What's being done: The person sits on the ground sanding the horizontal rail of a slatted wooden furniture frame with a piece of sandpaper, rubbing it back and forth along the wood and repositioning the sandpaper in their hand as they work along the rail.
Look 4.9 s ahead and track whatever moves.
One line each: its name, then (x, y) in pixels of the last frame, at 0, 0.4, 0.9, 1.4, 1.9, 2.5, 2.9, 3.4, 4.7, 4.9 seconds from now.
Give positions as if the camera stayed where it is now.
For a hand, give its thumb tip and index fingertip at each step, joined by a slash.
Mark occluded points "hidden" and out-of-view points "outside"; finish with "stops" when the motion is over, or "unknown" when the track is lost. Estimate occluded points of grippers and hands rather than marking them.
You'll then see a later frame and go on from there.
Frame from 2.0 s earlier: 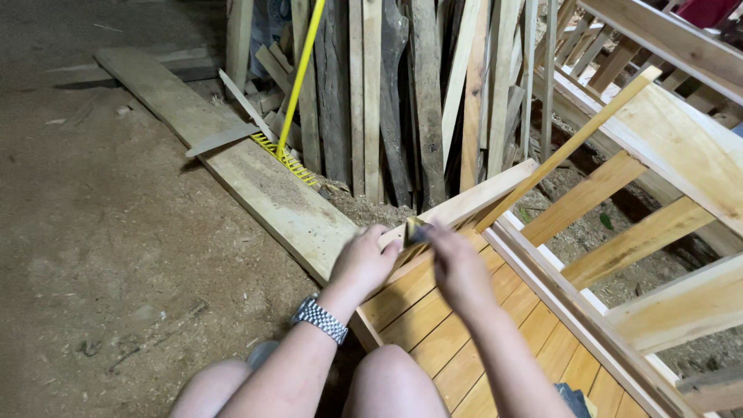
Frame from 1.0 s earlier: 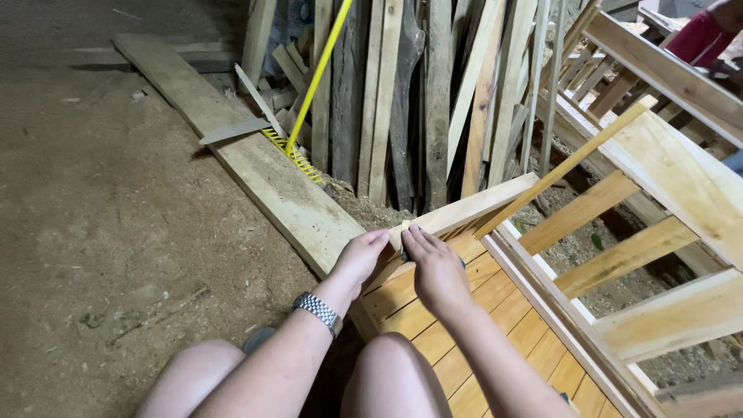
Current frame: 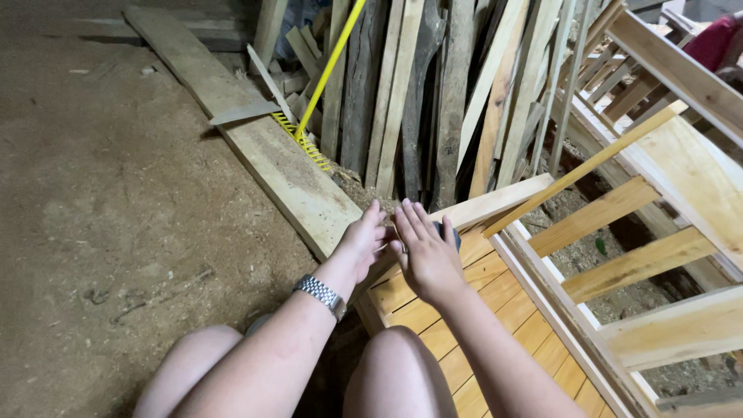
folded dark gray sandpaper with yellow backing: (441, 236) (444, 240) (438, 241) (419, 234) (443, 240) (443, 248) (442, 251) (435, 250) hidden hidden
left hand: (374, 204)/(383, 216) (365, 198)/(375, 215) (362, 195)/(370, 213) (369, 195)/(378, 209) (375, 197)/(383, 211) (372, 196)/(382, 206) (375, 195)/(384, 206) (372, 198)/(376, 210) stops
right hand: (395, 245)/(400, 211) (391, 235)/(396, 199) (396, 249)/(404, 212) (406, 226)/(411, 200) (398, 218)/(406, 195) (387, 225)/(398, 194) (389, 231)/(395, 197) (389, 226)/(397, 198) (387, 217)/(395, 194) (402, 257)/(409, 225)

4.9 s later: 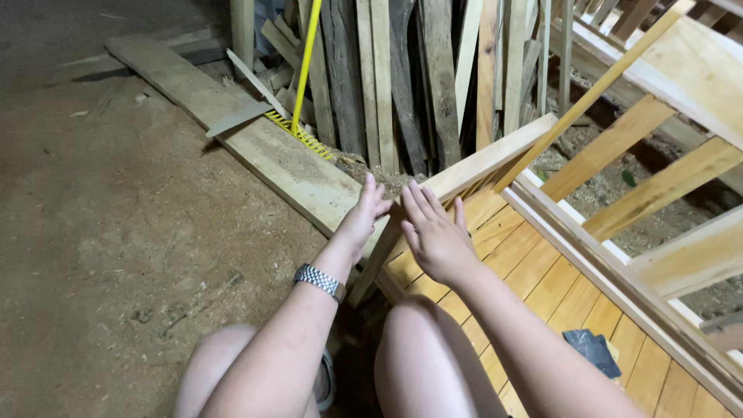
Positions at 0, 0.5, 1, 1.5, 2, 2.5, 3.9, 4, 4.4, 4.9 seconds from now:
folded dark gray sandpaper with yellow backing: hidden (423, 193) (443, 203) (447, 205) (407, 202) (383, 203) (353, 213) (351, 220) (350, 221) (358, 217)
left hand: (369, 179)/(382, 187) (398, 195)/(409, 193) (393, 196)/(407, 200) (393, 190)/(406, 196) (402, 172)/(405, 170) (407, 230)/(418, 204) (391, 218)/(397, 194) (389, 226)/(394, 201) (386, 224)/(394, 200) (383, 235)/(394, 208)
right hand: (409, 227)/(411, 193) (423, 200)/(429, 179) (411, 211)/(410, 190) (414, 208)/(414, 192) (444, 169)/(424, 180) (429, 179)/(430, 172) (410, 179)/(413, 175) stops

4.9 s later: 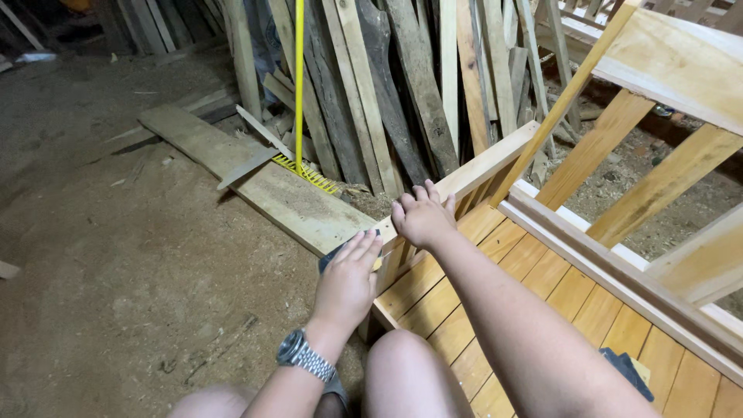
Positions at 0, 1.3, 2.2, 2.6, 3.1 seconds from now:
folded dark gray sandpaper with yellow backing: (341, 253) (353, 246) (355, 229) (352, 231) (350, 236)
left hand: (368, 268)/(376, 240) (390, 255)/(395, 227) (394, 244)/(399, 220) (393, 243)/(393, 216) (397, 246)/(397, 221)

